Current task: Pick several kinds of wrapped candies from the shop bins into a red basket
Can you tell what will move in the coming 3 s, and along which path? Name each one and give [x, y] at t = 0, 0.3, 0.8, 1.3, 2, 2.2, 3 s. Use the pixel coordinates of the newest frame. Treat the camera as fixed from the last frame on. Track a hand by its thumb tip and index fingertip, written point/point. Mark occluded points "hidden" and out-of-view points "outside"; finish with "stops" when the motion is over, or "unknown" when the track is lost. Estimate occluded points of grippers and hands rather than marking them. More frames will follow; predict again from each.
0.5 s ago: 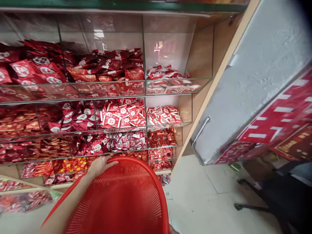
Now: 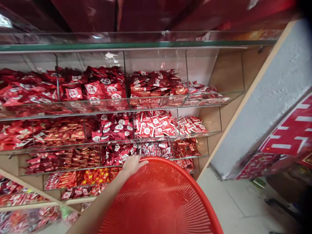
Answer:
red plastic basket: [154, 205] [155, 189] [158, 177] [156, 167] [156, 161] [155, 161] [154, 169]
left hand: [147, 161]/[140, 160] [143, 158]/[137, 159] [142, 153]/[136, 155] [140, 151]/[135, 152] stops

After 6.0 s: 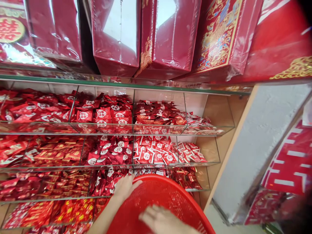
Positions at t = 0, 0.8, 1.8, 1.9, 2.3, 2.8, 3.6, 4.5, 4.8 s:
red plastic basket: [156, 203] [156, 203] [157, 202] [157, 203] [156, 206] [156, 217] [150, 219] [154, 214] [152, 213]
red and white candy packets: [169, 157] [169, 157] [169, 157] [169, 157] [169, 157] [163, 173] outside hidden hidden

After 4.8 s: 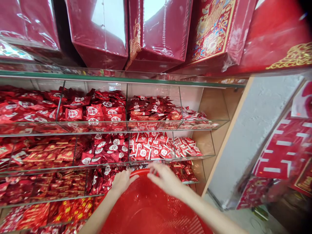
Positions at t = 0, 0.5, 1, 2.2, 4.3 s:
red plastic basket: [150, 208] [152, 202] [153, 201] [154, 202] [152, 201]
right hand: [151, 175]/[147, 170] [160, 140]/[156, 135] [161, 143]/[155, 139] [159, 145]/[155, 140] [141, 219]/[144, 199]

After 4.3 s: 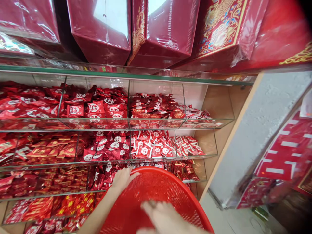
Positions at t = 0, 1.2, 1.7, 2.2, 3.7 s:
red and white candy packets: hidden [150, 143] [144, 148] [144, 148] [147, 212]
right hand: [141, 216]/[145, 196] [151, 145]/[154, 145] [144, 153]/[148, 150] [145, 155]/[142, 149] [149, 219]/[147, 206]

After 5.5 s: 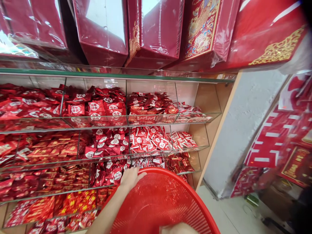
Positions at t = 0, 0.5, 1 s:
red plastic basket: [158, 205] [160, 201] [156, 197]

